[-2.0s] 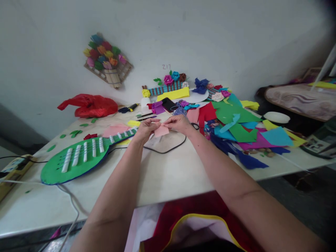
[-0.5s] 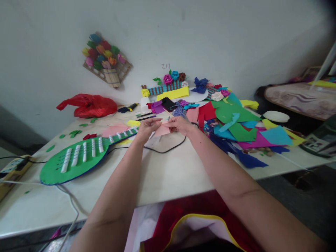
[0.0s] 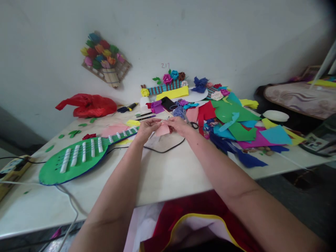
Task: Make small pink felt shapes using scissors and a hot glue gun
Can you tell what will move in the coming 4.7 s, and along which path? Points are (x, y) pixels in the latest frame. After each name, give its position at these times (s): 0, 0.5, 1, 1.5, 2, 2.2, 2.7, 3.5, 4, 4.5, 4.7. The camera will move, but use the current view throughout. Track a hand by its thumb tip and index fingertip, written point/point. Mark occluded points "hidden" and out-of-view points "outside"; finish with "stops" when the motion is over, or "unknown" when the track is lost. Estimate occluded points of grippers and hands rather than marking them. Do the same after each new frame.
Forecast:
left hand: (162, 124)/(161, 121) (163, 125)/(161, 125) (163, 125)/(161, 125) (163, 125)/(162, 124) (163, 126)/(162, 125) (162, 126)/(160, 127) (163, 124)/(159, 123) (165, 129)/(163, 130) (165, 130)/(161, 132) (166, 130)/(162, 132) (165, 125)/(161, 128)
right hand: (161, 121)/(167, 125) (161, 122)/(168, 126) (161, 123)/(164, 125) (162, 124)/(165, 125) (163, 127)/(166, 125) (163, 128)/(165, 126) (163, 124)/(164, 123) (163, 128)/(167, 128) (162, 128)/(167, 129) (162, 126)/(166, 127) (164, 117)/(167, 123)

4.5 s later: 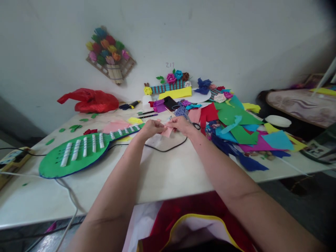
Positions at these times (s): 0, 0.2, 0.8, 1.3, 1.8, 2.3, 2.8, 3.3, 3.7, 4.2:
small pink felt piece: (167, 130) (166, 125) (165, 117) (166, 116) (166, 116) (166, 117) (160, 116) (148, 114) (146, 115) (154, 123)
white hot glue gun: hidden hidden hidden hidden hidden hidden (167, 125) (167, 125) (168, 123) (180, 109)
left hand: (169, 129)/(164, 131) (167, 124)/(163, 127) (164, 117)/(163, 120) (165, 117)/(163, 122) (163, 117)/(161, 121) (162, 118)/(161, 122) (157, 115)/(156, 117) (144, 113)/(143, 117) (141, 114)/(140, 116) (151, 120)/(150, 122)
right hand: (165, 125)/(168, 127) (167, 116)/(169, 122) (159, 125)/(161, 125) (160, 121)/(162, 124) (161, 123)/(162, 126) (161, 125)/(163, 127) (169, 117)/(168, 121) (174, 128)/(175, 122) (173, 128)/(173, 123) (175, 115)/(177, 117)

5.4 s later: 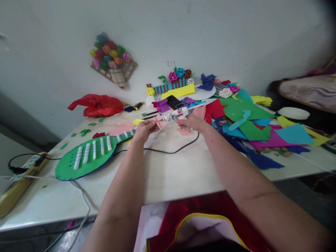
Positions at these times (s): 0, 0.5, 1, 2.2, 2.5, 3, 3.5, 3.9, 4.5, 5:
small pink felt piece: (160, 125) (160, 124) (161, 124) (159, 123) (157, 122) (156, 120) (154, 118) (153, 118) (155, 120) (157, 119)
white hot glue gun: (177, 114) (177, 115) (177, 114) (176, 114) (176, 115) (175, 116) (177, 116) (179, 113) (176, 114) (183, 107)
left hand: (157, 121)/(157, 123) (157, 121)/(158, 123) (157, 121)/(158, 123) (156, 121)/(156, 122) (155, 121)/(154, 122) (154, 119)/(153, 122) (150, 118)/(149, 120) (150, 118)/(149, 120) (152, 119)/(152, 121) (152, 119)/(152, 120)
right hand: (175, 122)/(180, 125) (175, 123)/(181, 125) (174, 122)/(181, 125) (173, 123)/(181, 126) (173, 124)/(182, 127) (173, 125)/(182, 128) (175, 125)/(182, 127) (176, 121)/(182, 125) (172, 123)/(179, 126) (178, 112)/(181, 115)

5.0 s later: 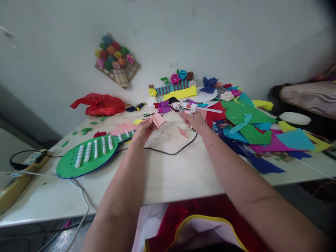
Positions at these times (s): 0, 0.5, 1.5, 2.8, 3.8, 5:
small pink felt piece: (158, 120) (158, 120) (169, 122) (172, 124) (170, 123) (166, 122)
white hot glue gun: (185, 109) (182, 119) hidden hidden hidden hidden
left hand: (153, 120)/(153, 121) (154, 119)/(153, 121) (165, 123)/(165, 124) (172, 121)/(169, 124) (170, 120)/(168, 123) (166, 119)/(165, 122)
right hand: (180, 113)/(183, 117) (181, 123)/(184, 121) (170, 116)/(171, 123) (171, 118)/(172, 124) (170, 121)/(171, 127) (167, 123)/(169, 128)

